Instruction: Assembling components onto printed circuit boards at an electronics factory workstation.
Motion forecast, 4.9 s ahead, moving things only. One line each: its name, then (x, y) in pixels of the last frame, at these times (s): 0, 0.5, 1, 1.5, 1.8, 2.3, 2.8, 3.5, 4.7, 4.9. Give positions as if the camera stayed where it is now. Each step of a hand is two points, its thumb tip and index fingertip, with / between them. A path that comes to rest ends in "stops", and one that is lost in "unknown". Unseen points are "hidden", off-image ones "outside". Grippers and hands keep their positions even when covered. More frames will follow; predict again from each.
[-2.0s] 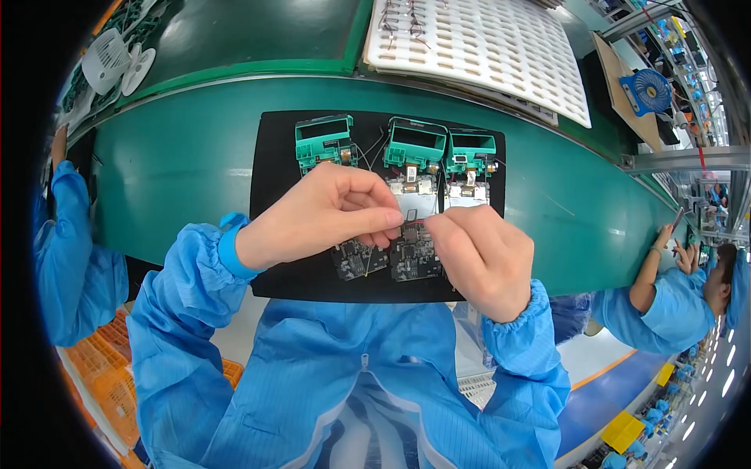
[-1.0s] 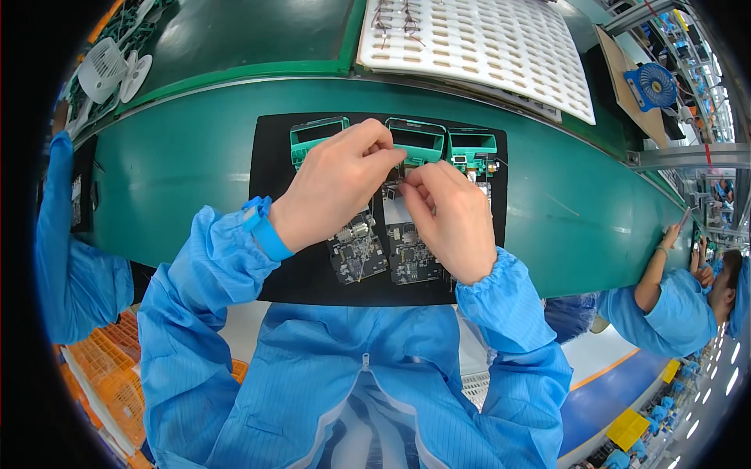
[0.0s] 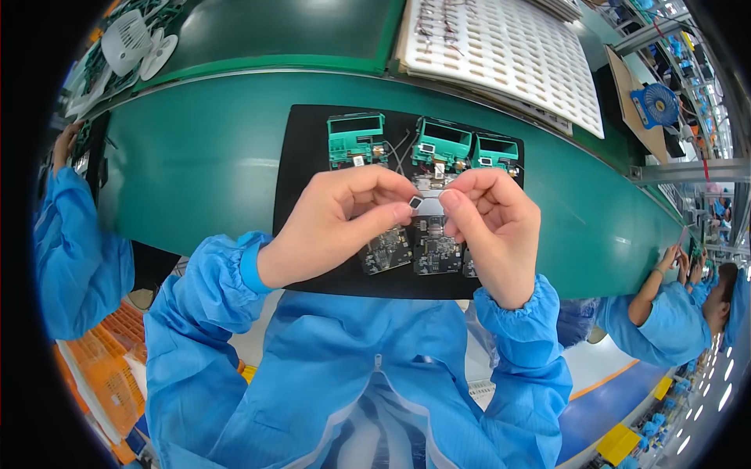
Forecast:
black tray with three circuit boards: (401, 202) (401, 202) (401, 202) (401, 202) (401, 202) (401, 202) (401, 202) (401, 202) (395, 192) (395, 181)
small rectangular wired speaker: (427, 148) (427, 148) (427, 148) (427, 148) (427, 148) (427, 148) (427, 148) (427, 148) (413, 128) (412, 117)
small rectangular wired speaker: (415, 202) (342, 160) (345, 152) hidden hidden hidden (343, 145) hidden hidden hidden
left hand: (395, 208)/(411, 189) (330, 161)/(333, 152) (336, 151)/(335, 144) (316, 170)/(340, 139) (309, 161)/(344, 138) (312, 157)/(342, 136) (313, 155)/(332, 143) (326, 146)/(326, 140) (261, 169)/(269, 155) (265, 161)/(272, 135)
right hand: (444, 197)/(449, 187) (355, 180)/(354, 173) (358, 171)/(357, 163) (359, 173)/(362, 163) (510, 156)/(509, 148) (479, 153)/(483, 165) (428, 152)/(434, 157) (459, 142)/(465, 147) (526, 307)/(533, 304) (530, 286)/(536, 280)

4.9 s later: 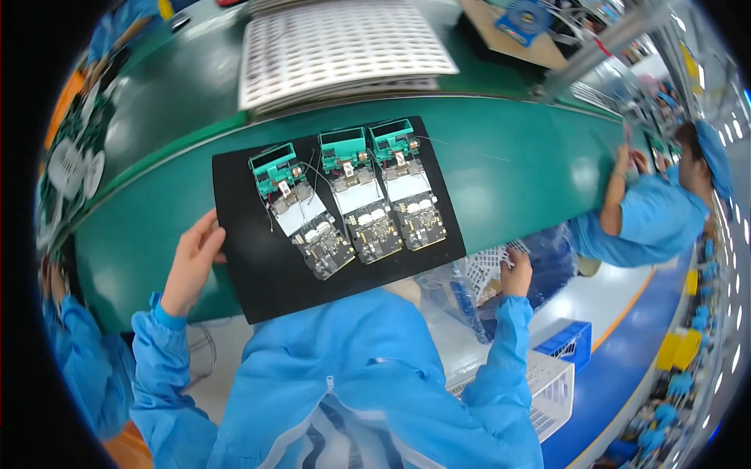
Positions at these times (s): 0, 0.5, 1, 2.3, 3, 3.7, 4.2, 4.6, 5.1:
black tray with three circuit boards: (337, 213) (466, 181) (516, 162) stops
left hand: (221, 233)/(221, 210) (395, 175)/(381, 148) (448, 181)/(442, 155) (210, 140)/(240, 141) (215, 132)/(241, 133) (213, 131)/(238, 122) (208, 140)/(226, 126) (199, 152)/(218, 136) (197, 149)/(222, 138)
right hand: (505, 259)/(509, 251) (504, 270)/(507, 268) (480, 284)/(485, 280) (192, 170)/(210, 184) (193, 166)/(207, 177) (188, 154)/(208, 164) (185, 168)/(200, 173) (185, 180)/(197, 184) (183, 173)/(195, 184)

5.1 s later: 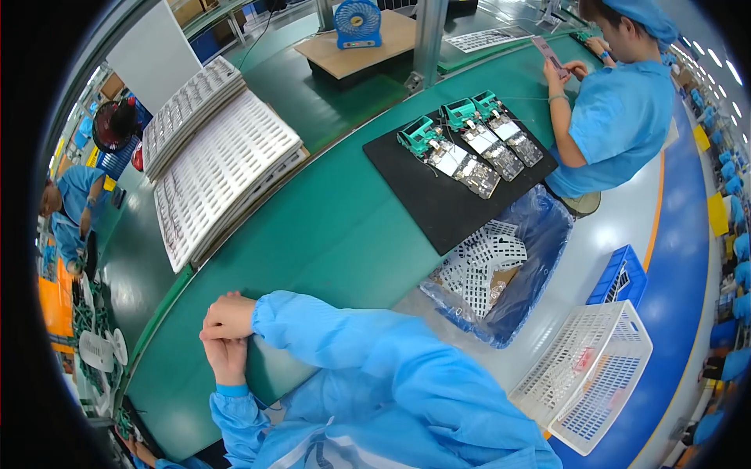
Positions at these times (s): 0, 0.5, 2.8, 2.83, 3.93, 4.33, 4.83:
left hand: (205, 315)/(218, 297) (209, 298)/(225, 288) (213, 290)/(223, 286) (213, 290)/(223, 286) (248, 348)/(265, 346) stops
right hand: (205, 338)/(218, 339) (207, 324)/(223, 326) (215, 318)/(225, 319) (215, 318)/(225, 319) (240, 371)/(256, 376) stops

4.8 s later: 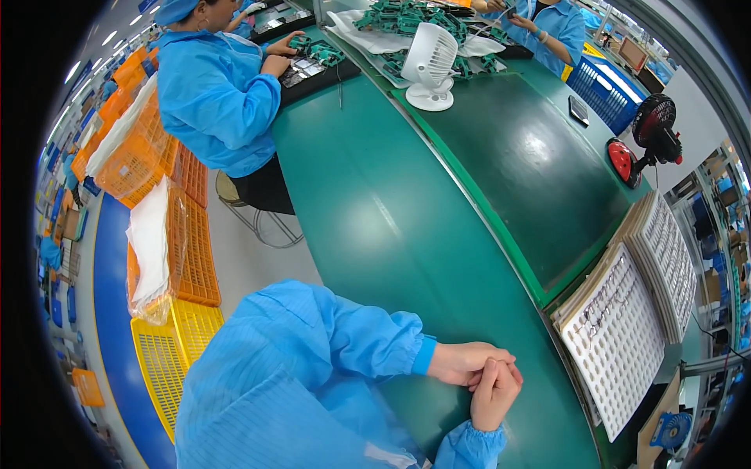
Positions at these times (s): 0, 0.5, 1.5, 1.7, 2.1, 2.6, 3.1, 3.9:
left hand: (511, 361)/(512, 384) (507, 359)/(509, 381) (573, 318)/(575, 335) unknown
right hand: (494, 359)/(480, 376) (482, 361)/(473, 376) (549, 323)/(540, 327) stops

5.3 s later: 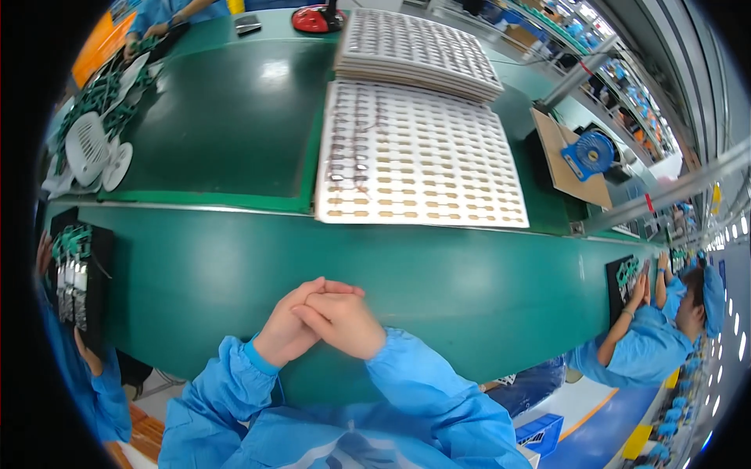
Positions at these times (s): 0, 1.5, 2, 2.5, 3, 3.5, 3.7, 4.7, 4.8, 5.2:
black tray with three circuit boards: (80, 281) (164, 287) (170, 291) (218, 321) (292, 312) (341, 310) stops
small rectangular wired speaker: hidden hidden hidden hidden hidden (397, 194) (384, 283) hidden hidden hidden
small rectangular wired speaker: hidden hidden hidden hidden hidden (372, 207) (360, 296) (381, 300) stops
small rectangular wired speaker: hidden hidden hidden hidden hidden (387, 228) (377, 319) (394, 310) (394, 308) (394, 315)
left hand: (318, 275)/(349, 290) (106, 299)/(101, 290) (103, 300)/(103, 296) (133, 341)/(131, 329) (184, 341)/(182, 324) (216, 344)/(212, 328) (279, 357)/(287, 329) (381, 287)/(381, 284) (383, 287)/(385, 283) (361, 302)/(386, 282)
right hand: (296, 313)/(307, 314) (336, 217)/(335, 210) (340, 217)/(340, 211) (356, 208)/(351, 201) (356, 216)/(340, 209) (394, 223)/(385, 212) (384, 312)/(375, 302) (399, 305)/(397, 297) stops

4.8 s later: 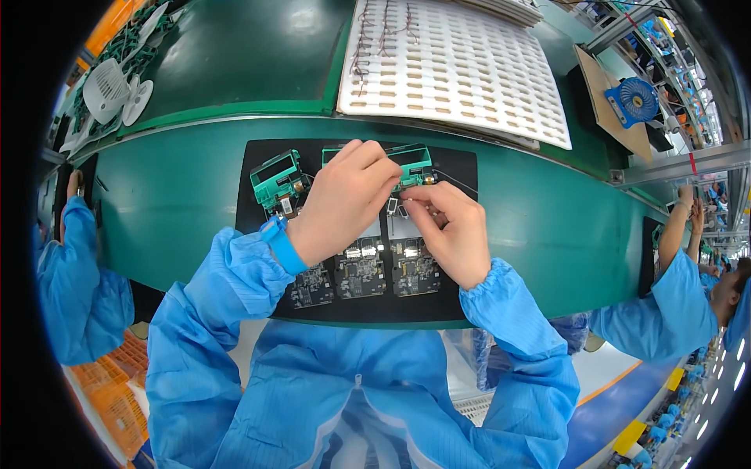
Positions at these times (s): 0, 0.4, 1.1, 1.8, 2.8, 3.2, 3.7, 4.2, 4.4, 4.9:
small rectangular wired speaker: (392, 205) (392, 210) (346, 227) hidden (316, 188) (316, 188) (316, 188) (316, 188) (316, 188) hidden
small rectangular wired speaker: (404, 210) (404, 218) (352, 240) (314, 221) (251, 228) (244, 217) hidden hidden hidden hidden
left hand: (392, 183)/(394, 177) (367, 202)/(396, 177) (333, 230)/(336, 221) (307, 195)/(309, 185) (245, 230)/(249, 218) (235, 218)/(234, 212) (245, 227)/(244, 208) (239, 226)/(245, 206) (233, 228)/(244, 208) (229, 230)/(236, 210)
right hand: (410, 206)/(409, 197) (409, 213)/(406, 200) (359, 237)/(359, 224) (326, 213)/(333, 210) (265, 241)/(265, 232) (259, 229)/(256, 222) (275, 227)/(269, 218) (362, 201)/(363, 204) (363, 209)/(359, 210) (297, 197)/(303, 203)

